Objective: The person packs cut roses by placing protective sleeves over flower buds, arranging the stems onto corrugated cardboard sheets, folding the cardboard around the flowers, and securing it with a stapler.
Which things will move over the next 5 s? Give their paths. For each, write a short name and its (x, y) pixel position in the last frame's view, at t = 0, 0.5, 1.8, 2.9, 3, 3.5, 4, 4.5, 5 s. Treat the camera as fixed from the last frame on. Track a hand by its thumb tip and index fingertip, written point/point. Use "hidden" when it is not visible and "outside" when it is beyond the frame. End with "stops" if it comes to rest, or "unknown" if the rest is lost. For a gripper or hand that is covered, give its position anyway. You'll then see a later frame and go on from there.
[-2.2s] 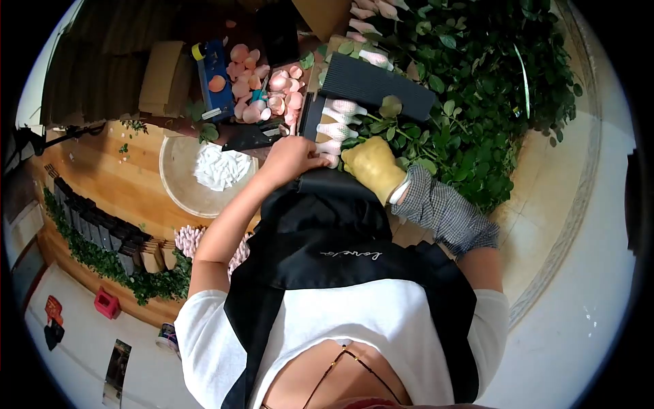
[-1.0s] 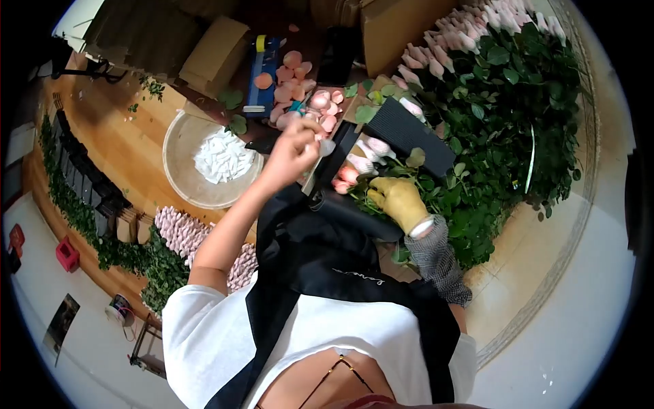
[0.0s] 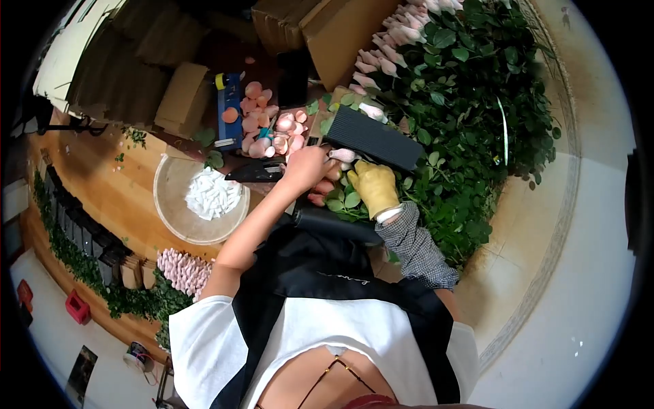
pink rose with leafy stem: (345, 155) (345, 155) (345, 155) (354, 171) (357, 170) (357, 172) (356, 164) (349, 163) (357, 159)
white mesh bud sleeve: (332, 164) (315, 155) hidden hidden hidden hidden hidden hidden hidden
left hand: (337, 162)/(327, 154) (297, 148)/(299, 157) (304, 169)/(303, 154) (352, 182)/(350, 164) (355, 182)/(355, 165) (357, 181)/(365, 169) (297, 156)/(295, 131) (357, 170)/(356, 160) (277, 159)/(272, 153)
right hand: (349, 173)/(360, 172) (356, 171)/(365, 169) (351, 183)/(352, 166) (364, 180)/(367, 168) (367, 181)/(370, 173) (369, 184)/(370, 173) (366, 173)/(371, 170) stops

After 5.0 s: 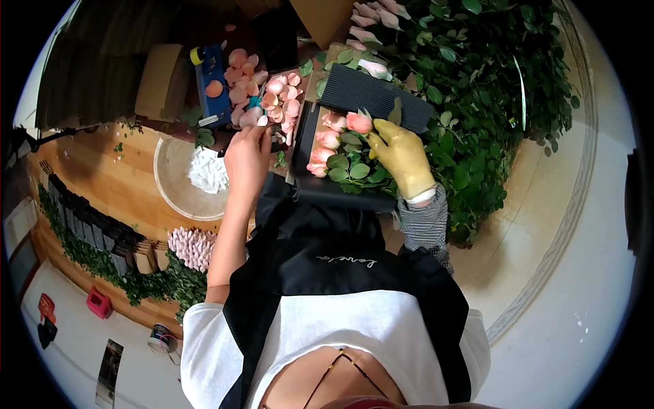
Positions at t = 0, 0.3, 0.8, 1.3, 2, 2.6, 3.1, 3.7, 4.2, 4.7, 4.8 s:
black corrugated sheet: (343, 195) (343, 195) (343, 195) (343, 195) (343, 195) (343, 195) (390, 229) (337, 163) (346, 175) (367, 180) (367, 180)
small brown cardboard piece: (159, 81) (159, 81) (159, 81) (159, 81) (159, 81) (159, 81) (159, 81) (159, 81) (134, 78) (335, 147) (340, 149)
pink rose with leafy stem: (359, 123) (334, 118) (334, 118) (334, 118) (334, 118) (334, 118) (334, 118) hidden hidden hidden hidden
left hand: (268, 131)/(261, 125) (287, 136)/(285, 136) (323, 162)/(320, 147) (337, 174)/(329, 160) (336, 136)/(320, 120) (333, 135)/(328, 125) (320, 131)/(316, 115) (145, 81)/(140, 72) (164, 84)/(123, 67) (322, 133)/(311, 119) (324, 133)/(313, 123)
right hand: (367, 136)/(368, 127) (363, 146)/(368, 122) (341, 160)/(342, 141) (341, 143)/(341, 126) (348, 142)/(348, 121) (358, 159)/(364, 130) (444, 276)/(421, 237) (349, 160)/(348, 120) (352, 161)/(353, 124) (369, 153)/(373, 141) (374, 162)/(379, 135)

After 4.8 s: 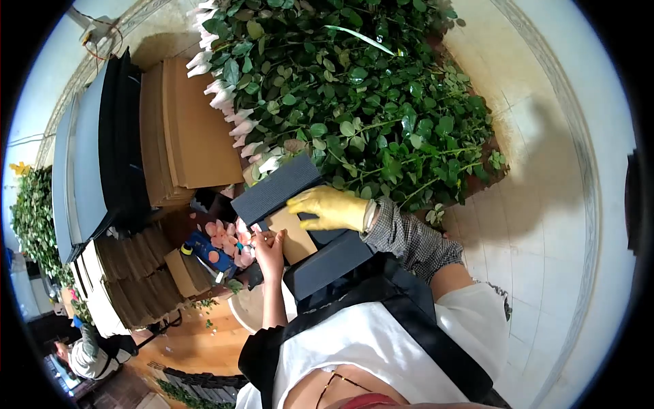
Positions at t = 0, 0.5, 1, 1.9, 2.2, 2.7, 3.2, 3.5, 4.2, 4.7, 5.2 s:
small brown cardboard piece: (290, 235) (287, 232) (281, 224) stops
pink rose with leafy stem: hidden hidden (249, 118) (298, 255) (298, 251) (297, 253) hidden hidden hidden hidden hidden
pink rose with leafy stem: hidden hidden hidden hidden hidden (281, 147) (270, 250) (293, 245) hidden hidden hidden
white mesh bud sleeve: hidden hidden (244, 118) (297, 256) (297, 251) (296, 253) hidden hidden hidden hidden hidden
white mesh bud sleeve: hidden hidden hidden hidden hidden (279, 148) (266, 252) (292, 245) hidden hidden hidden
left hand: (280, 232)/(271, 232) (317, 263)/(294, 238) (319, 264)/(295, 240) (304, 258)/(298, 245) (304, 255)/(296, 241) (304, 258)/(300, 246) (288, 239)/(293, 233) (299, 252)/(294, 237) (301, 254)/(299, 235) (294, 258)/(294, 243) (297, 251)/(294, 242)
right hand: (305, 227)/(292, 210) (302, 230)/(286, 213) (358, 108)/(344, 96) (392, 200)/(375, 178) (359, 140)/(355, 136) (361, 132)/(354, 122) (388, 190)/(375, 188) (388, 216)/(378, 204) (380, 196)/(373, 183) (353, 143)/(347, 135) (368, 155)/(357, 151)

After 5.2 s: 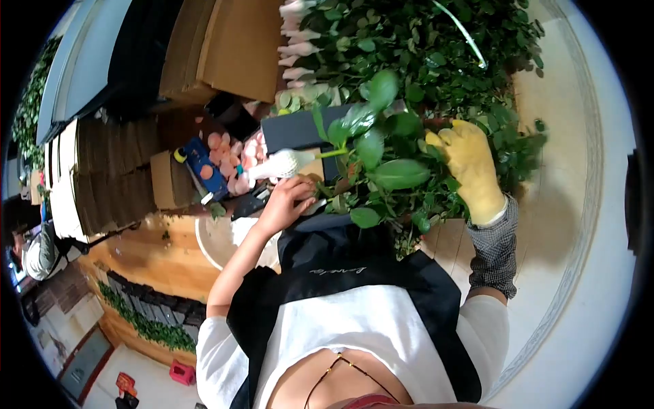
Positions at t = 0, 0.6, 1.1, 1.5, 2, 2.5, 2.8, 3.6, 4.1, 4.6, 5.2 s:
pink rose with leafy stem: (286, 164) (309, 178) stops
pink rose with leafy stem: hidden hidden hidden (313, 64) (378, 29) (275, 92) (297, 160) (301, 161) stops
white mesh bud sleeve: (280, 165) (307, 178) stops
white mesh bud sleeve: hidden hidden hidden (308, 66) (369, 28) (266, 92) (292, 160) (298, 161) stops
left hand: (311, 201)/(311, 190) (313, 200)/(317, 184) (310, 201)/(315, 182) (313, 200)/(317, 184) (312, 199)/(313, 183) (312, 197)/(313, 175) (315, 197)/(310, 168) stops
right hand: (440, 144)/(430, 133) (404, 188)/(399, 170) (392, 82)/(386, 73) (426, 59)/(424, 40) (471, 70)/(474, 56) (457, 92)/(451, 74) (399, 160)/(396, 157) (421, 129)/(414, 105) outside outside unknown

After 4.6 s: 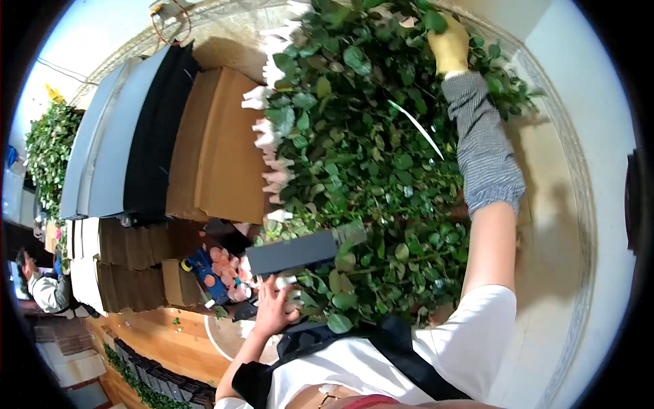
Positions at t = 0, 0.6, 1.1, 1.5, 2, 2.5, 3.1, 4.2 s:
pink rose with leafy stem: hidden hidden hidden hidden (278, 331) (294, 311) (286, 315) (286, 315)
white mesh bud sleeve: (288, 289) (288, 289) (288, 289) (288, 289) (288, 289) (288, 289) (288, 289) (235, 289)
left hand: (296, 311)/(291, 286) (294, 308)/(289, 285) (293, 309)/(287, 291) (294, 306)/(289, 288) (256, 311)/(261, 310) (281, 311)/(277, 312) (284, 304)/(275, 303) (223, 296)/(222, 298)
right hand: (429, 26)/(431, 20) (432, 38)/(427, 26) (401, 273)/(389, 262) (391, 277)/(387, 258) (314, 325)/(299, 311) (311, 310)/(317, 306) (313, 300)/(315, 294) (306, 285)/(308, 282)

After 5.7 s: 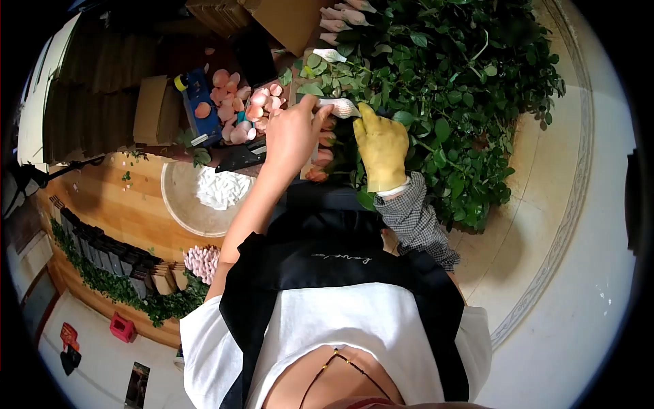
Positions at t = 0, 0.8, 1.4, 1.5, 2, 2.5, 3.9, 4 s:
pink rose with leafy stem: (326, 139) (326, 139) (326, 139) (326, 139) (321, 137) (317, 136) (310, 148) (310, 148)
pink rose with leafy stem: (343, 108) (321, 119) stops
left hand: (327, 112)/(308, 111) (251, 163)/(247, 165) (295, 160)/(298, 152) (296, 163)/(296, 150) (315, 179)/(313, 165) (322, 182)/(316, 165) (182, 139)/(175, 130) (147, 125)/(136, 119)
right hand: (356, 123)/(362, 108) (348, 150)/(349, 128) (324, 178)/(335, 159) (322, 178)/(334, 157) (334, 152)/(335, 151) (337, 147)/(345, 141) (322, 167)/(320, 149) (324, 169)/(319, 149)

